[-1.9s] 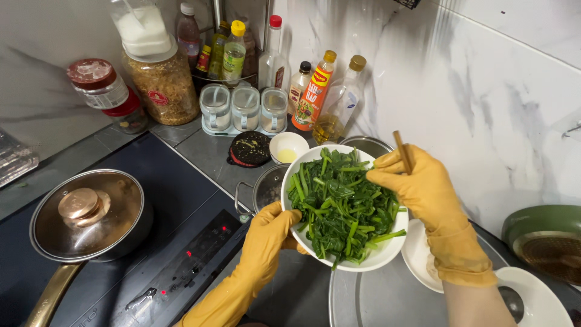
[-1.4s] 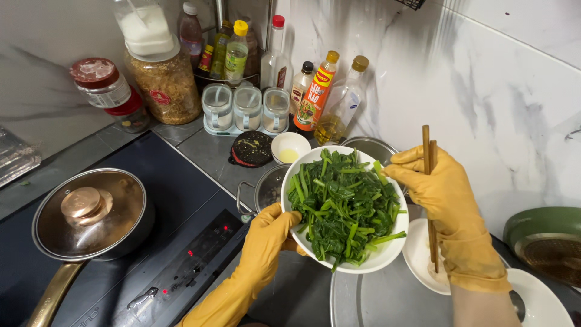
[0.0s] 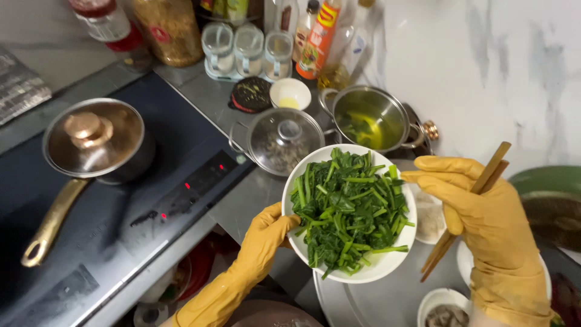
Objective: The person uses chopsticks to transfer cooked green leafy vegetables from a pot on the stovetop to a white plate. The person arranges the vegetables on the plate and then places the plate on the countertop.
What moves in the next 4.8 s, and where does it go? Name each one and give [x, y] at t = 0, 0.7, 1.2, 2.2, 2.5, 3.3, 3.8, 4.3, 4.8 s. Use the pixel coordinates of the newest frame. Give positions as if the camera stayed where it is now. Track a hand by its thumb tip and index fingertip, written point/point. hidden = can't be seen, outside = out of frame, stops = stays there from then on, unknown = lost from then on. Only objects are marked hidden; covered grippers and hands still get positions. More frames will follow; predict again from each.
white plate of green vegetables: [349, 213] [323, 245] [328, 240] [332, 237] stops
pair of wooden chopsticks: [467, 211] [487, 289] [441, 293] [413, 302] [426, 295] [444, 270] [436, 258] [422, 258] [422, 261]
left hand: [296, 222]/[308, 212] [286, 251]/[293, 246] [283, 237]/[290, 235] [281, 237]/[285, 234] [280, 237]/[285, 235] [281, 237]/[285, 234] [291, 234]/[288, 226] [384, 242]/[382, 222] [378, 235]/[379, 228]
right hand: [419, 184]/[419, 167] [522, 247]/[471, 235] [433, 263]/[415, 277] [385, 278]/[384, 270] [404, 270]/[399, 263] [444, 249]/[425, 250] [441, 249]/[436, 253] [437, 250]/[428, 253] [432, 250]/[421, 251]

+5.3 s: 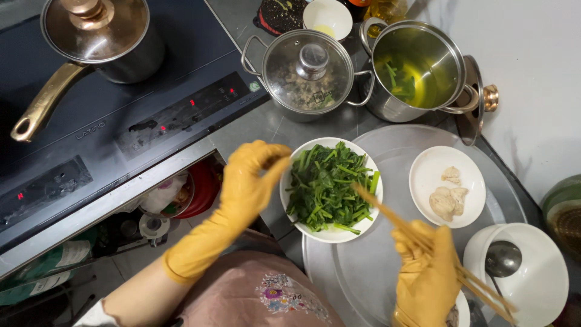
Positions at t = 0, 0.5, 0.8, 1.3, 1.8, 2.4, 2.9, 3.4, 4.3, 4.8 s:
pair of wooden chopsticks: [434, 253] [396, 262] [359, 267] [371, 269] [435, 279] [428, 272] [426, 237] [381, 236] [486, 116] [440, 68]
left hand: [289, 164]/[292, 153] [258, 175]/[260, 157] [265, 172]/[274, 167] [282, 187]/[296, 175] [283, 185]/[294, 172] [285, 184]/[292, 172] [283, 183]/[291, 175] [284, 183]/[291, 176] [286, 184]/[294, 180] [291, 182]/[295, 178]
right hand: [440, 234]/[420, 229] [376, 240]/[368, 227] [343, 246]/[337, 239] [353, 250]/[350, 242] [415, 254]/[403, 249] [408, 248]/[394, 240] [423, 213]/[410, 210] [378, 218]/[369, 212] [511, 98]/[474, 94] [434, 57]/[424, 68]

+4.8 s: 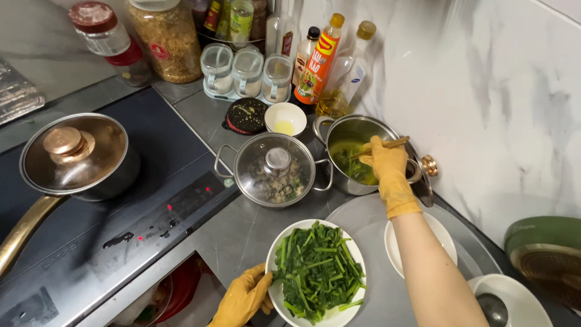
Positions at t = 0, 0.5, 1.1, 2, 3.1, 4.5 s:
pair of wooden chopsticks: [381, 147] [411, 160] [447, 274] [451, 220] [403, 173] [409, 283]
left hand: [271, 272]/[275, 265] [270, 272]/[277, 266] [272, 272]/[284, 271] [273, 269]/[282, 265] [258, 255]/[256, 242] [261, 255]/[268, 256]
right hand: [374, 139]/[369, 148] [409, 144]/[396, 148] [430, 252]/[406, 249] [444, 193]/[423, 203] [389, 159]/[388, 161] [403, 262]/[384, 259]

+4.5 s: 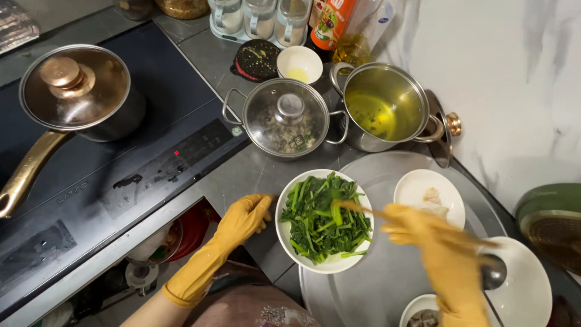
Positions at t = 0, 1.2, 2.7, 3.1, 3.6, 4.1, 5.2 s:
pair of wooden chopsticks: [418, 226] [407, 237] [404, 247] [399, 251] [405, 247] [285, 187] [477, 109]
left hand: [269, 197]/[275, 199] [315, 199]/[319, 193] [290, 182]/[299, 180] [278, 181]/[288, 174] [273, 179]/[280, 170] [292, 202]/[307, 205] [244, 182]/[245, 187]
right hand: [414, 207]/[393, 204] [389, 216]/[390, 199] [395, 225]/[393, 214] [394, 226]/[388, 213] [399, 224]/[393, 212] [398, 222]/[382, 189] [517, 95]/[500, 94]

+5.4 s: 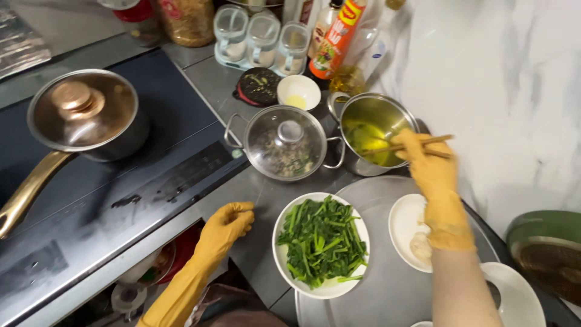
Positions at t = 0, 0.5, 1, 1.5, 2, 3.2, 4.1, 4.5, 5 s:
pair of wooden chopsticks: [410, 146] [402, 135] [393, 139] [419, 141] [395, 138] [402, 267] [392, 233] [393, 237] [393, 231]
left hand: [249, 215]/[253, 209] [259, 216]/[265, 211] [260, 218]/[266, 214] [265, 221]/[271, 217] [263, 222]/[270, 217] [270, 237]/[278, 243] [274, 243]/[280, 246] stops
right hand: [402, 131]/[396, 137] [398, 122]/[395, 126] [382, 128]/[380, 133] [412, 126]/[408, 134] [384, 123]/[385, 129] [401, 257]/[382, 246] [390, 224]/[384, 221] [392, 226]/[385, 223] [388, 222]/[379, 221]

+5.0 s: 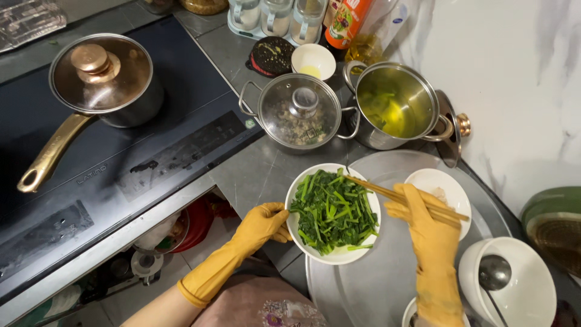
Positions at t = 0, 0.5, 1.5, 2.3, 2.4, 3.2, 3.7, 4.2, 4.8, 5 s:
pair of wooden chopsticks: [409, 200] [408, 199] [426, 286] [444, 298] [440, 296] [408, 264] [440, 291] [429, 297] [425, 278] [448, 289]
right hand: [405, 190]/[395, 189] [405, 187]/[402, 189] [427, 265]/[415, 263] [424, 274]/[408, 273] [422, 273]/[405, 271] [408, 256]/[394, 252] [441, 269]/[421, 274] [426, 277]/[409, 280] [424, 289]/[407, 277] [448, 298]/[426, 272]

